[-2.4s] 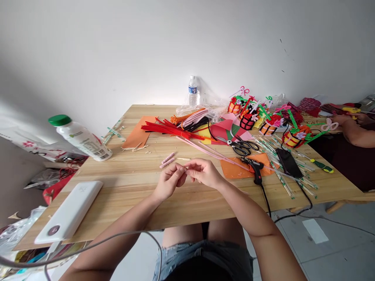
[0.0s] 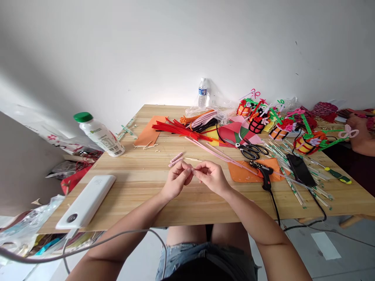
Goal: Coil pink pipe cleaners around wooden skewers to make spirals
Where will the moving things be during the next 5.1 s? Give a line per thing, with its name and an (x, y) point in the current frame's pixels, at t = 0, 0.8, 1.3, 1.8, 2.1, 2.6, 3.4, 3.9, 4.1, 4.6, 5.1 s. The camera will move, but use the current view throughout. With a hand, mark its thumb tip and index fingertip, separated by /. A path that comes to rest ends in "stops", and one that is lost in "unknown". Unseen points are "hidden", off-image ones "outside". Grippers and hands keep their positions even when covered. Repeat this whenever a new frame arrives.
left hand: (191, 168)/(188, 173) (193, 171)/(192, 171) (194, 172)/(197, 169) (193, 173)/(198, 169) (193, 171)/(197, 173) (196, 172)/(200, 169) (193, 172)/(198, 168) (195, 170)/(198, 168) (197, 171)/(200, 167) (196, 168)/(199, 171) (194, 167)/(193, 175)

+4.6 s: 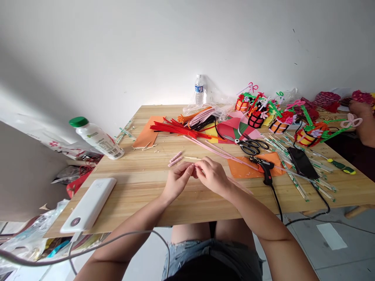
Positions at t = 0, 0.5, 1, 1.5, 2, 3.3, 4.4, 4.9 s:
short wooden skewer: hidden (189, 164) (198, 174) (198, 170) (199, 160) stops

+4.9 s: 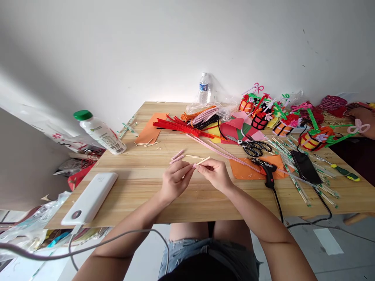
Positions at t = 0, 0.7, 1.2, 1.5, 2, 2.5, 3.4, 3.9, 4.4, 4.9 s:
left hand: (193, 170)/(197, 168) (196, 170)/(196, 175) (195, 170)/(195, 169) (195, 168)/(196, 177) (195, 171)/(197, 174) (191, 165)/(194, 177) (193, 169)/(196, 171) (197, 170)/(197, 174) (192, 166)/(199, 177) (196, 171)/(196, 171)

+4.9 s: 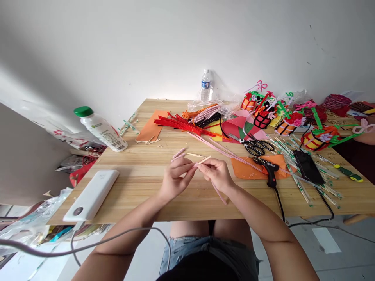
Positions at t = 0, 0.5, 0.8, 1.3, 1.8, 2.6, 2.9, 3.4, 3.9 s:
short wooden skewer: (203, 161) (204, 163) (203, 162) (200, 167) (198, 162) (202, 163) (204, 178) stops
left hand: (198, 169)/(198, 169) (196, 169)/(198, 180) (198, 169)/(199, 171) (200, 170)/(202, 163) (197, 167)/(199, 171) (201, 168)/(194, 171) (202, 173)/(196, 175) (197, 169)/(198, 169) (200, 167)/(194, 172)
right hand: (198, 166)/(196, 168) (198, 170)/(195, 171) (198, 166)/(196, 168) (202, 164)/(199, 166) (201, 166)/(196, 164) (201, 168)/(200, 172) (200, 174)/(203, 179) stops

